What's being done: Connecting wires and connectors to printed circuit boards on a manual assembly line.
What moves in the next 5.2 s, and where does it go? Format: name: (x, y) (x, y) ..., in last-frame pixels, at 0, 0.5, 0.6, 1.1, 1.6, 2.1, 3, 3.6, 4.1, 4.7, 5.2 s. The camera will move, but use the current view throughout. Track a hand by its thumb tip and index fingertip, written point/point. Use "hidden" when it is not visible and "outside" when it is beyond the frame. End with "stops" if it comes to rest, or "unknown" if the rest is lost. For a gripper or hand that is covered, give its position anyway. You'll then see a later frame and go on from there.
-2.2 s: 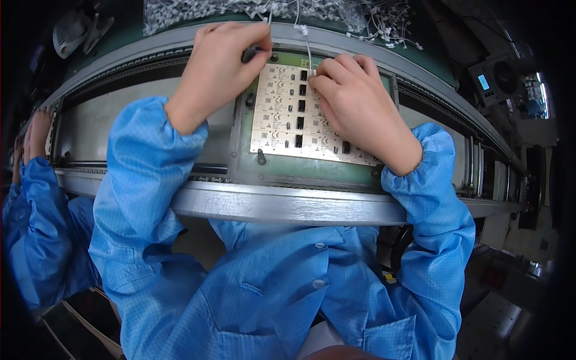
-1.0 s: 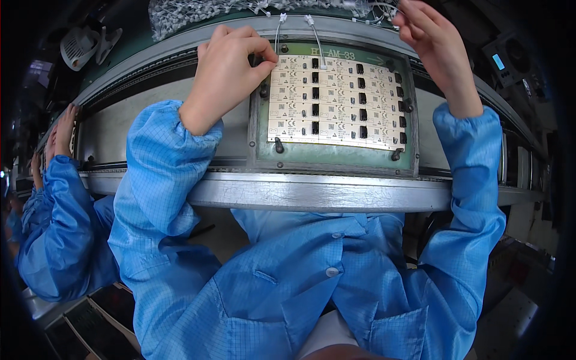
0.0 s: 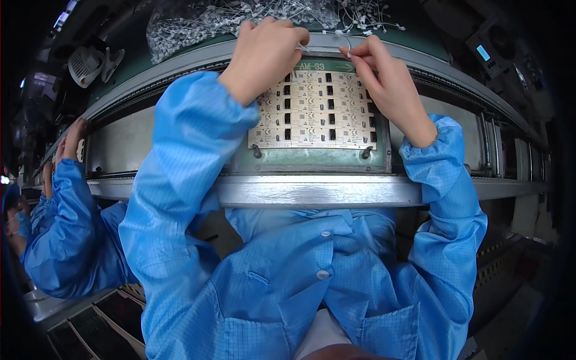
white connector wire: (347, 42) (332, 56) (328, 54) stops
white connector wire: (303, 47) (280, 47) (275, 47) (246, 50) (250, 63) (251, 64) (248, 68) stops
white connector wire: hidden hidden hidden hidden hidden (353, 38) (297, 61) stops
white connector wire: hidden hidden hidden hidden hidden hidden hidden hidden (245, 37) (245, 74) (248, 76)
left hand: (293, 48)/(295, 43) (307, 44)/(303, 41) (304, 39)/(301, 38) (247, 72)/(248, 70) (251, 90)/(249, 88) (249, 93)/(249, 93) (243, 26)/(239, 24) (235, 3)/outside (237, 49)/(237, 37) (252, 107)/(252, 103) (249, 104)/(248, 100)
right hand: (355, 58)/(355, 54) (340, 77)/(342, 73) (342, 78)/(343, 74) (318, 47)/(312, 41) (312, 7)/(312, 4) (365, 38)/(364, 24) (313, 79)/(313, 75) (302, 89)/(305, 86) (311, 94)/(304, 88) (320, 77)/(304, 69) outside

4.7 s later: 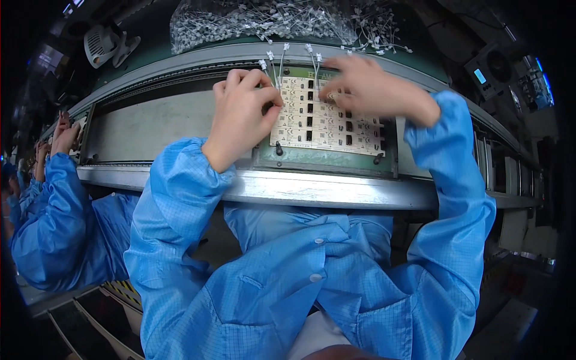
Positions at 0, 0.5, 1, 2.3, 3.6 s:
white connector wire: hidden hidden hidden (312, 85) (324, 91)
left hand: (274, 108)/(275, 104) (271, 106)/(270, 101) (269, 108)/(272, 105) outside (267, 98)/(273, 91)
right hand: (341, 89)/(325, 80) outside outside (321, 111)/(323, 107) (309, 68)/(308, 60)

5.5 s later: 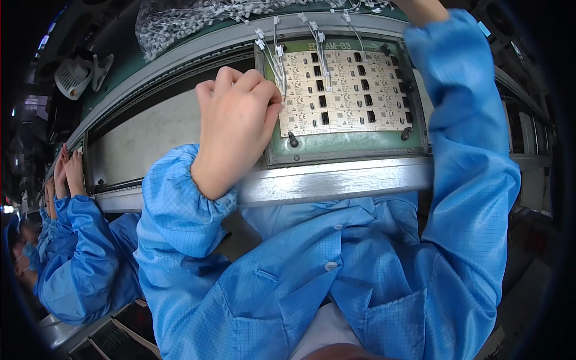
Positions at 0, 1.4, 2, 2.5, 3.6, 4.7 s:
white connector wire: (282, 72) (281, 86) stops
white connector wire: hidden (410, 50) (397, 48) hidden (371, 50) (360, 54)
left hand: (275, 105)/(273, 101) (268, 123)/(270, 122) (272, 116)/(272, 114) (271, 134)/(282, 119) outside (228, 116)/(231, 96)
right hand: outside (430, 27)/(428, 28) (415, 25)/(414, 25) (415, 26)/(415, 23) (374, 69)/(375, 64) (373, 75)/(370, 69)

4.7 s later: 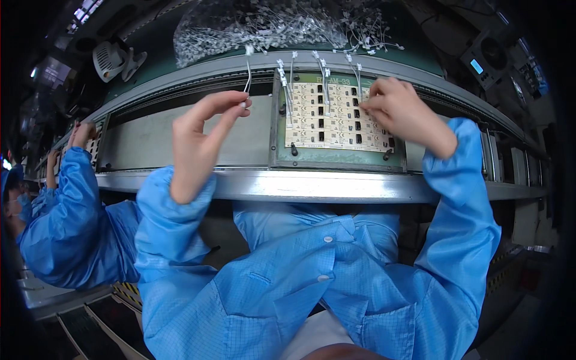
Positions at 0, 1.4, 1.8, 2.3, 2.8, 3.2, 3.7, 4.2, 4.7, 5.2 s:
white connector wire: (248, 77) (289, 106) (292, 108) stops
white connector wire: hidden (367, 43) (365, 56) (362, 75) (342, 92) (378, 54) (358, 94) stops
white connector wire: hidden hidden hidden hidden hidden hidden (306, 45) (326, 80) (330, 91) (326, 98)
left hand: (243, 113)/(250, 98) (281, 133)/(282, 128) (277, 141)/(280, 135) (266, 104)/(277, 91) (251, 33)/(251, 26) (241, 14)/(244, 8) (293, 52)/(291, 47) (317, 97)/(322, 93) (319, 119)/(321, 117) (312, 124)/(313, 122)
right hand: (370, 107)/(367, 103) (373, 25)/(368, 31) (393, 52)/(389, 54) (376, 81)/(364, 75) (350, 110)/(345, 104) (386, 82)/(382, 76) (366, 117)/(369, 113) (380, 106)/(371, 101) (388, 52)/(385, 50) (400, 30)/(402, 27)

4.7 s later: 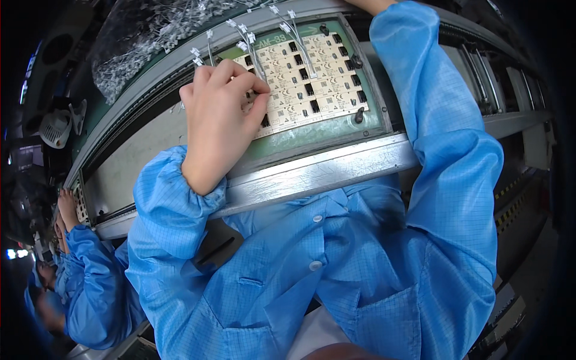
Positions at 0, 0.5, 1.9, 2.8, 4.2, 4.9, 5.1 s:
white connector wire: (253, 63) (251, 74) (258, 74) (250, 72) stops
white connector wire: hidden hidden hidden (305, 26) (312, 58) (317, 60) (312, 60)
white connector wire: hidden hidden hidden hidden (258, 80) (269, 75) (264, 76)
left hand: (258, 97)/(258, 94) (251, 108)/(251, 105) (256, 114)/(256, 107) (254, 15)/(259, 6) (271, 113)/(269, 108) (276, 120)/(276, 116) (271, 122)/(271, 118)

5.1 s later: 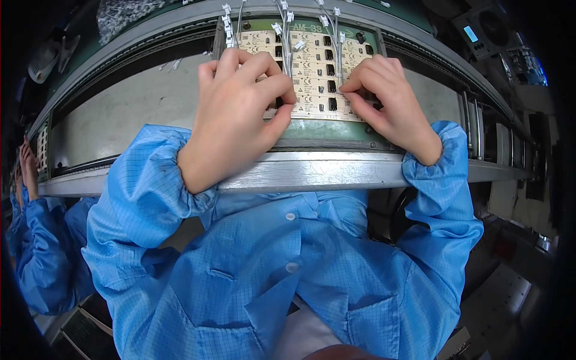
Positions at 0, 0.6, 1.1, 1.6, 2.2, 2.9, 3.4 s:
white connector wire: (341, 61) (347, 63) (342, 59) (337, 66) (345, 73) (337, 68) (332, 67)
right hand: (353, 97)/(350, 91) (354, 99)/(354, 90) (353, 98)/(350, 90) (361, 88)/(361, 82) (359, 98)/(361, 91) (355, 98)/(352, 93) (355, 108)/(350, 96)

